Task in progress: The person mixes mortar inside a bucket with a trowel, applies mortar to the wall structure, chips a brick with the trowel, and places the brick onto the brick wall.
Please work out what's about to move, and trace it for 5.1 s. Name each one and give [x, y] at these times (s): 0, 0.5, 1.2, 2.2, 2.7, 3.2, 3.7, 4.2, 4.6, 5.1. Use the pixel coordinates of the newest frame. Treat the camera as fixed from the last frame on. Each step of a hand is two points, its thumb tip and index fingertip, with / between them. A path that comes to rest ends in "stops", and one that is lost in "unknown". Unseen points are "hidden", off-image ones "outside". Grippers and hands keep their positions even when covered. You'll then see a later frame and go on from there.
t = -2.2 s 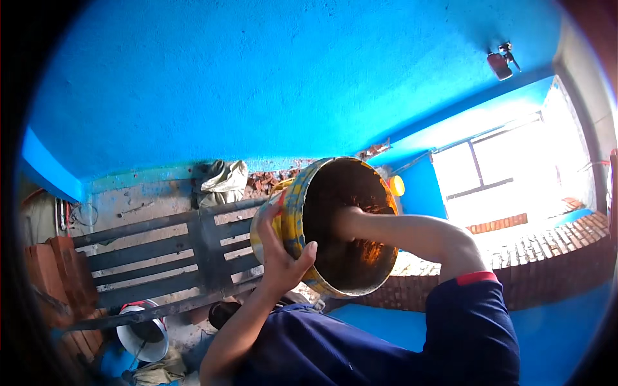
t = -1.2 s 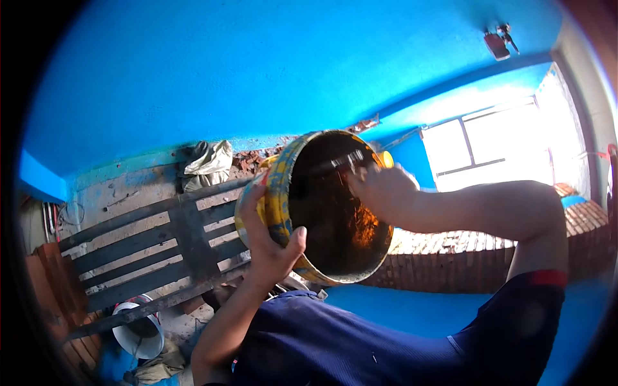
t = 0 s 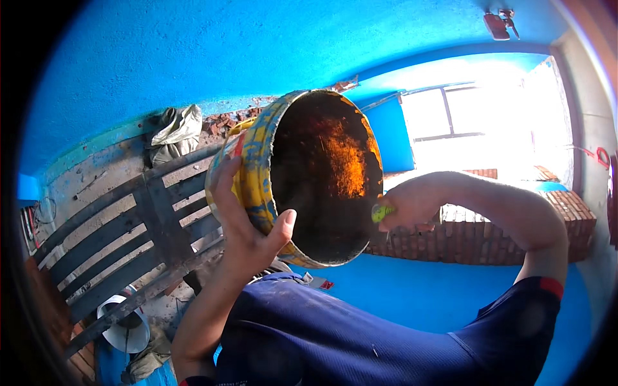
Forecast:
yellow mortar bucket: [299, 179] [307, 182] [321, 191] stops
green-handled trowel: [380, 212] [362, 187] hidden [264, 181] [258, 188] [353, 150] [263, 152] [345, 142] [283, 139] [269, 171]
left hand: [281, 212]/[234, 161] [284, 216]/[234, 163] [216, 204]/[224, 156] [276, 205]/[219, 167] [282, 207]/[208, 173] [270, 206]/[200, 176] [279, 207]/[201, 175] [272, 207]/[200, 176] [279, 205]/[205, 168] [283, 211]/[206, 172]
right hand: [381, 230]/[399, 225] [368, 199]/[378, 202] [325, 189]/[322, 185] [276, 194]/[259, 173] [269, 198]/[260, 191] [359, 161]/[353, 152] [265, 172]/[260, 166] [348, 155]/[340, 146] [260, 149]/[264, 147] [275, 196]/[265, 192]

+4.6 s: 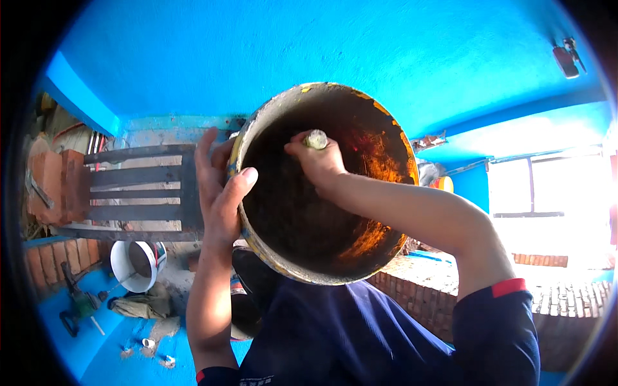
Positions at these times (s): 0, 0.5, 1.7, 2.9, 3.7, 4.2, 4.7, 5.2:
yellow mortar bucket: [323, 183] [319, 186] [307, 191] [297, 182] [287, 144] [310, 155] [308, 158] [297, 149]
green-handled trowel: [313, 142] [281, 162] [283, 189] [356, 136] [337, 177] [324, 203] [391, 190] [332, 233]
left hand: [247, 170]/[215, 131] [244, 174]/[211, 132] [244, 173]/[200, 135] [261, 178]/[217, 137] [259, 194]/[236, 142] [250, 199]/[231, 145] [251, 194]/[236, 142] [254, 198]/[240, 148]
right hand: [286, 145]/[293, 145] [280, 188]/[272, 182] [299, 208]/[294, 202] [359, 165]/[378, 152] [310, 229]/[329, 247] [320, 187]/[320, 212] [378, 209]/[385, 210] [340, 243]/[347, 238]

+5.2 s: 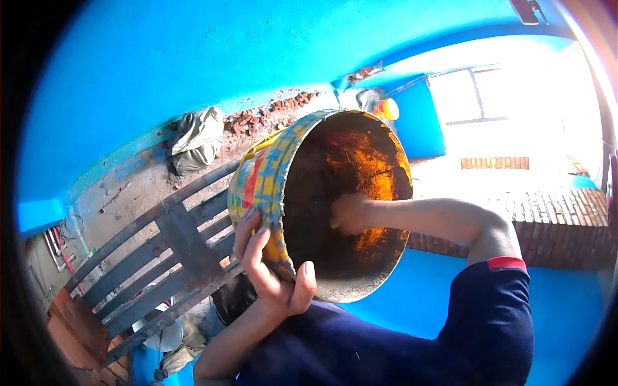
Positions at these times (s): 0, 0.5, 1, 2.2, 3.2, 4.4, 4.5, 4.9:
yellow mortar bucket: [323, 205] [336, 201] [342, 204] [347, 223] [351, 238] stops
green-handled trowel: [335, 222] [321, 227] [379, 192] [289, 196] [383, 205] [395, 181] [338, 160] [330, 182]
left hand: [305, 267]/[263, 229] [301, 274]/[255, 233] [298, 271]/[247, 225] [298, 260]/[234, 225] [300, 264]/[220, 238] [298, 260]/[218, 239] [299, 258]/[219, 235] [296, 259]/[215, 240]
right hand: [348, 230]/[349, 221] [328, 246]/[334, 244] [380, 200]/[383, 208] [277, 205]/[280, 197] [390, 222]/[393, 209] [418, 173]/[421, 163] [350, 157]/[351, 151] [319, 208]/[317, 201]

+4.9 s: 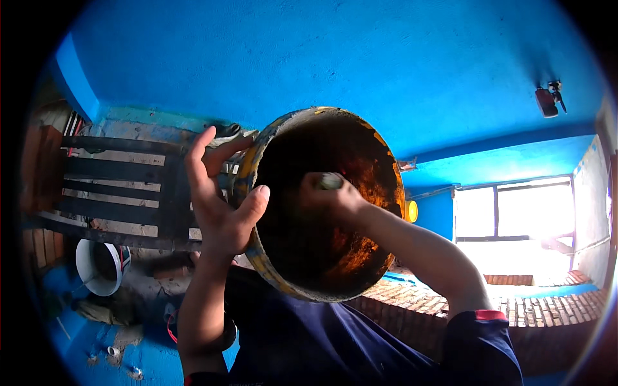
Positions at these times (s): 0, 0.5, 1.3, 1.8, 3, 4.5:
yellow mortar bucket: [322, 204] [312, 207] [307, 204] [313, 204] [326, 228] [319, 223]
green-handled trowel: [325, 183] [350, 162] [381, 202] [341, 187] [331, 247] [376, 224]
left hand: [263, 188]/[213, 130] [264, 192]/[216, 133] [262, 189]/[211, 131] [264, 190]/[213, 133] [276, 206]/[231, 141] [271, 206]/[244, 154]
right hand: [306, 203]/[307, 198] [354, 154]/[359, 154] [402, 204]/[401, 195] [348, 177]/[354, 167] [352, 260]/[345, 254] [350, 227]/[384, 242]

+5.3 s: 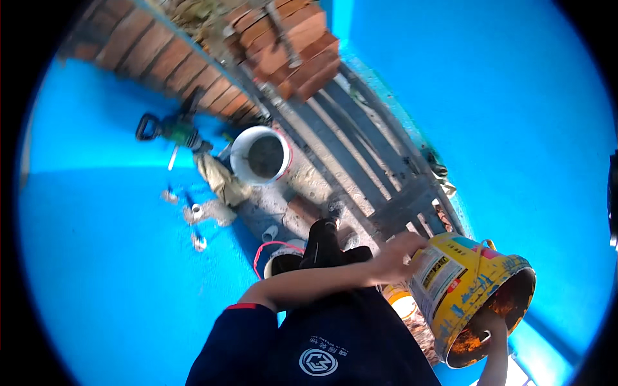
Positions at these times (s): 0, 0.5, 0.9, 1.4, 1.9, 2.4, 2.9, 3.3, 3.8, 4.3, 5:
yellow mortar bucket: [471, 297] [473, 271] stops
dark metal brick trowel: [282, 34] [282, 34] [282, 34] [282, 34] [282, 34] [282, 34] [282, 34] [282, 34] [282, 34] [282, 34] [293, 15]
left hand: [420, 260]/[423, 246] [286, 292]/[286, 290] [286, 275]/[286, 270] [280, 267]/[278, 265] [261, 267]/[266, 263] [194, 281]/[191, 275] [113, 332]/[106, 333] [113, 324]/[101, 326] [113, 326]/[99, 331] [116, 326]/[95, 334] [115, 323]/[92, 330]
right hand: [469, 318]/[474, 315] [494, 300]/[497, 297] [482, 362]/[475, 358] [392, 319]/[387, 315] [345, 263]/[352, 261] [304, 210]/[308, 215] [252, 132]/[253, 136] [279, 129]/[285, 131] [337, 151]/[343, 155] [325, 66]/[316, 89] [327, 30]/[335, 46]

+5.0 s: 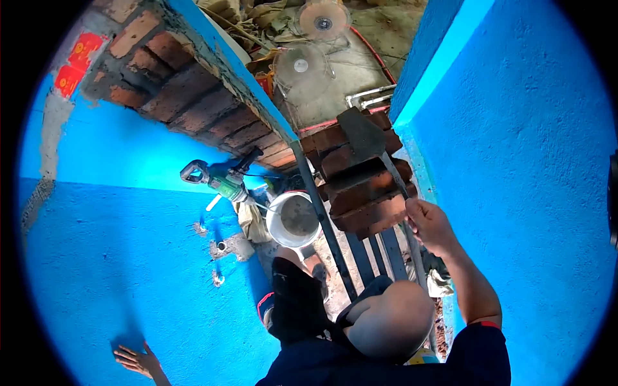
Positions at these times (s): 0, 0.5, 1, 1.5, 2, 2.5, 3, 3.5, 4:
dark metal brick trowel: [384, 159] [374, 119] [390, 94] [477, 184] [549, 280] hidden hidden hidden hidden
left hand: [139, 340]/[118, 346] [143, 347]/[124, 349] [148, 342]/[126, 344] [215, 365]/[208, 362] outside outside outside outside outside
right hand: [408, 204]/[407, 220] [433, 139]/[458, 160] [440, 119]/[462, 143] [514, 232]/[531, 249] [567, 310]/[562, 321] unknown

